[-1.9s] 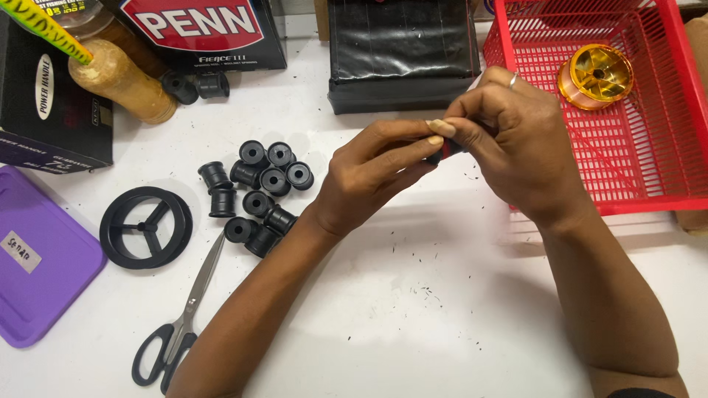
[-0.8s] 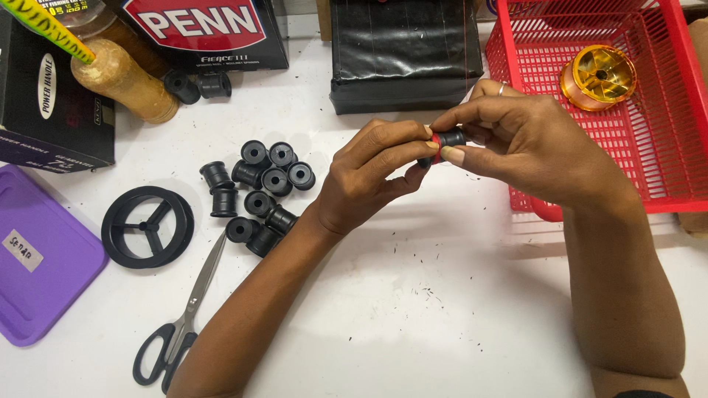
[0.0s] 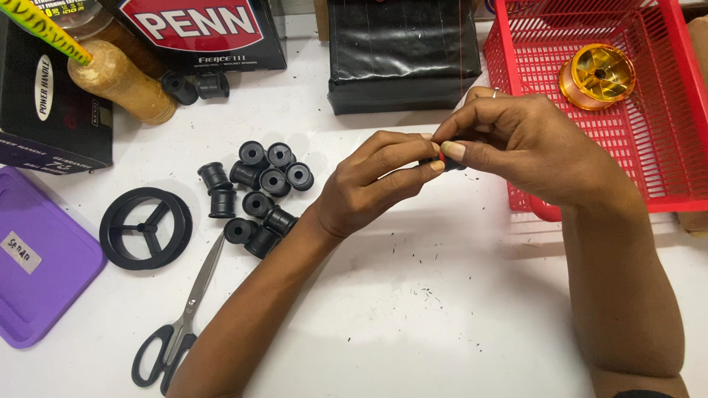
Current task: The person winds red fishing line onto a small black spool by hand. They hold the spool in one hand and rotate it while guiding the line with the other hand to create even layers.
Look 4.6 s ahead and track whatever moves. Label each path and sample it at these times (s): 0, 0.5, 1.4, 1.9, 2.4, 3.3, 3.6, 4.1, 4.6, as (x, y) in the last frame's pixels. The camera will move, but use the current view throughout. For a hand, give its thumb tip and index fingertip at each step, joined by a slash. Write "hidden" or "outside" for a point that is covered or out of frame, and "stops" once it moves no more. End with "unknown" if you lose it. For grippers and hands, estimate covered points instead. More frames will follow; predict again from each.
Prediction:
small black spool with red line band: (445, 156) (429, 130) (448, 159) (452, 173) (444, 161) (443, 148) (445, 153) (437, 139) (418, 105)
left hand: (423, 167)/(439, 163) (415, 143)/(412, 122) (430, 177)/(430, 143) (432, 189)/(434, 152) (425, 181)/(421, 147) (430, 169)/(424, 126) (430, 174)/(428, 127) (424, 160)/(418, 120) (407, 124)/(394, 86)
right hand: (449, 149)/(433, 142) (470, 170)/(463, 127) (517, 112)/(489, 51) (463, 137)/(448, 138) (453, 114)/(459, 114) (436, 96)/(440, 96) (454, 85)/(457, 83) (440, 90)/(440, 91) (416, 110)/(414, 109)

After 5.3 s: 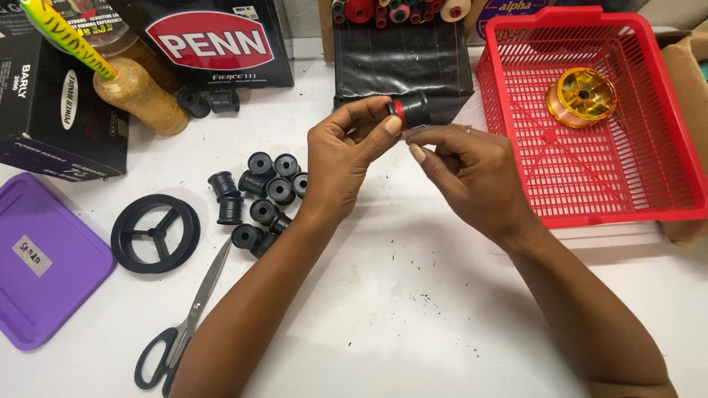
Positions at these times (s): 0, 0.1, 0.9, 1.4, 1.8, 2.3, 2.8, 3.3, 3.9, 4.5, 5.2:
small black spool with red line band: (409, 109) (412, 114) (427, 140) (441, 150) (451, 159) (439, 138) (412, 112) (420, 124) (447, 157) (439, 141) (412, 115)
left hand: (400, 121)/(388, 100) (403, 122)/(390, 103) (425, 147)/(418, 135) (430, 152)/(426, 138) (436, 169)/(438, 139) (423, 153)/(420, 116) (398, 120)/(388, 100) (403, 126)/(400, 119) (437, 156)/(434, 143) (422, 148)/(422, 123) (389, 113)/(403, 110)
right hand: (414, 147)/(405, 139) (420, 146)/(414, 140) (429, 143)/(441, 141) (441, 124)/(450, 122) (444, 127)/(452, 126) (431, 131)/(432, 132) (407, 147)/(403, 145) (429, 141)/(437, 143) (438, 130)/(450, 132) (438, 123)/(441, 124) (408, 141)/(404, 136)

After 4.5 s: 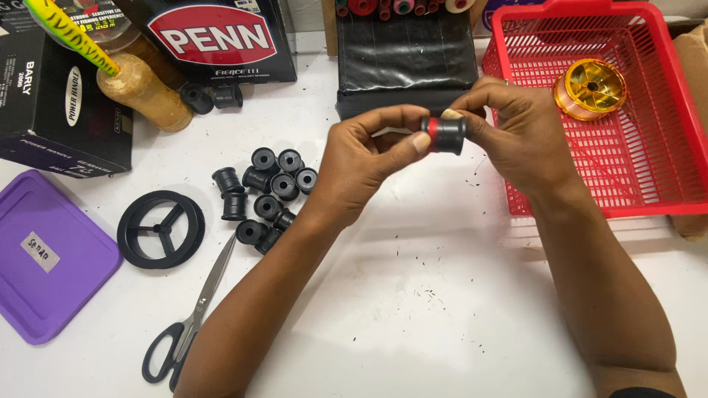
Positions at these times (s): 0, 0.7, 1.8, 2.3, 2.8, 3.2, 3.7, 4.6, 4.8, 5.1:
small black spool with red line band: (444, 134) (416, 107) (428, 120) (444, 135) (437, 135) (436, 133) (434, 128) (433, 142) (432, 142) (436, 137)
left hand: (427, 141)/(427, 116) (392, 106)/(407, 102) (415, 123)/(408, 114) (434, 141)/(425, 122) (432, 145)/(425, 119) (473, 268)/(466, 209) (443, 166)/(431, 159) (427, 155)/(438, 114) (421, 154)/(434, 116) (415, 162)/(428, 100)
right hand: (443, 116)/(446, 116) (412, 135)/(408, 129) (432, 132)/(443, 138) (458, 117)/(458, 121) (443, 119)/(450, 121) (443, 116)/(449, 119) (441, 120)/(446, 126) (436, 125)/(438, 124) (433, 124)/(440, 127) (440, 117)/(450, 127)

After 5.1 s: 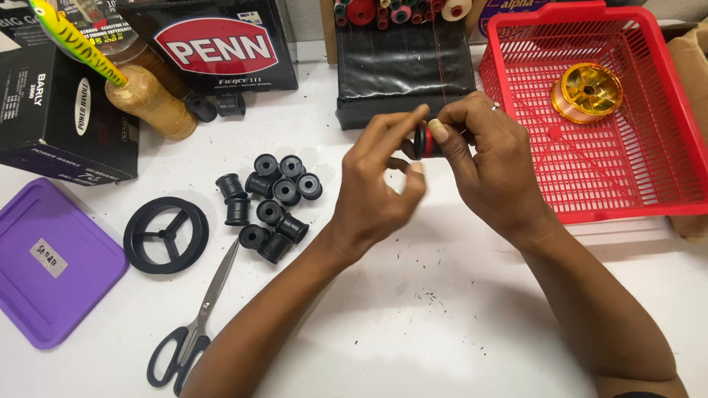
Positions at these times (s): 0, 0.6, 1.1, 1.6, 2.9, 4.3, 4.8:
small black spool with red line band: (433, 142) (423, 137) (424, 132) (427, 130) (431, 125) (425, 118) (423, 118)
left hand: (412, 166)/(424, 106) (415, 141)/(419, 119) (412, 140)/(417, 118) (417, 147)/(422, 117) (419, 149)/(408, 113) (416, 141)/(406, 106) (417, 142)/(405, 106)
right hand: (435, 122)/(446, 132) (433, 136)/(438, 139) (428, 143)/(439, 148) (434, 143)/(450, 145) (434, 136)/(447, 137) (430, 130)/(449, 138) (430, 129)/(449, 134)

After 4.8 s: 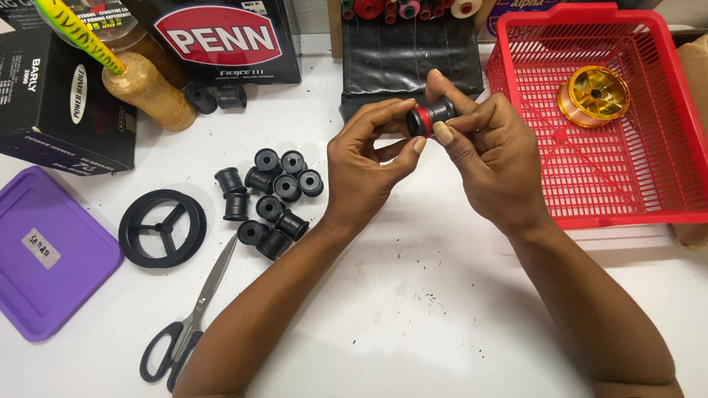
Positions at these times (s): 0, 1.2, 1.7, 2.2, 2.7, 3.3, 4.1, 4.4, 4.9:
small black spool with red line band: (431, 116) (436, 128) (436, 134) (442, 143) (445, 150) (442, 151) (470, 190) (500, 223) (458, 171)
left hand: (423, 141)/(412, 104) (428, 148)/(419, 111) (427, 154)/(423, 118) (435, 159)/(430, 129) (437, 160)/(435, 140) (433, 162)/(430, 146) (452, 195)/(459, 190) (474, 229)/(484, 223) (447, 179)/(443, 166)
right hand: (438, 129)/(458, 134) (464, 135)/(450, 89) (433, 146)/(429, 120) (446, 153)/(438, 125) (450, 151)/(443, 131) (450, 143)/(437, 132) (480, 96)/(480, 96) (460, 99)/(463, 109) (486, 178)/(474, 132)

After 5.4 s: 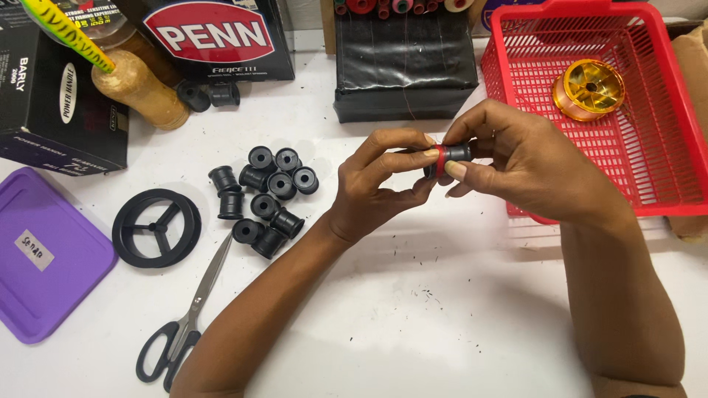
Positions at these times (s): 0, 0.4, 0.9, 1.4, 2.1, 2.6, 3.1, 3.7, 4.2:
small black spool with red line band: (448, 160) (448, 160) (449, 164) (449, 156) (447, 159) (444, 162) (454, 175) (463, 182) (464, 184)
left hand: (438, 164)/(433, 154) (440, 165)/(434, 156) (438, 173)/(436, 164) (440, 193)/(416, 127) (440, 179)/(435, 133) (439, 180)/(437, 140) (439, 186)/(445, 150) (447, 194)/(452, 150) (450, 196)/(455, 162)
right hand: (450, 170)/(447, 145) (449, 174)/(448, 148) (453, 168)/(448, 151) (455, 162)/(457, 146) (454, 168)/(462, 155) (453, 164)/(456, 153) (479, 116)/(447, 95) (476, 153)/(452, 144) (476, 142)/(480, 135)

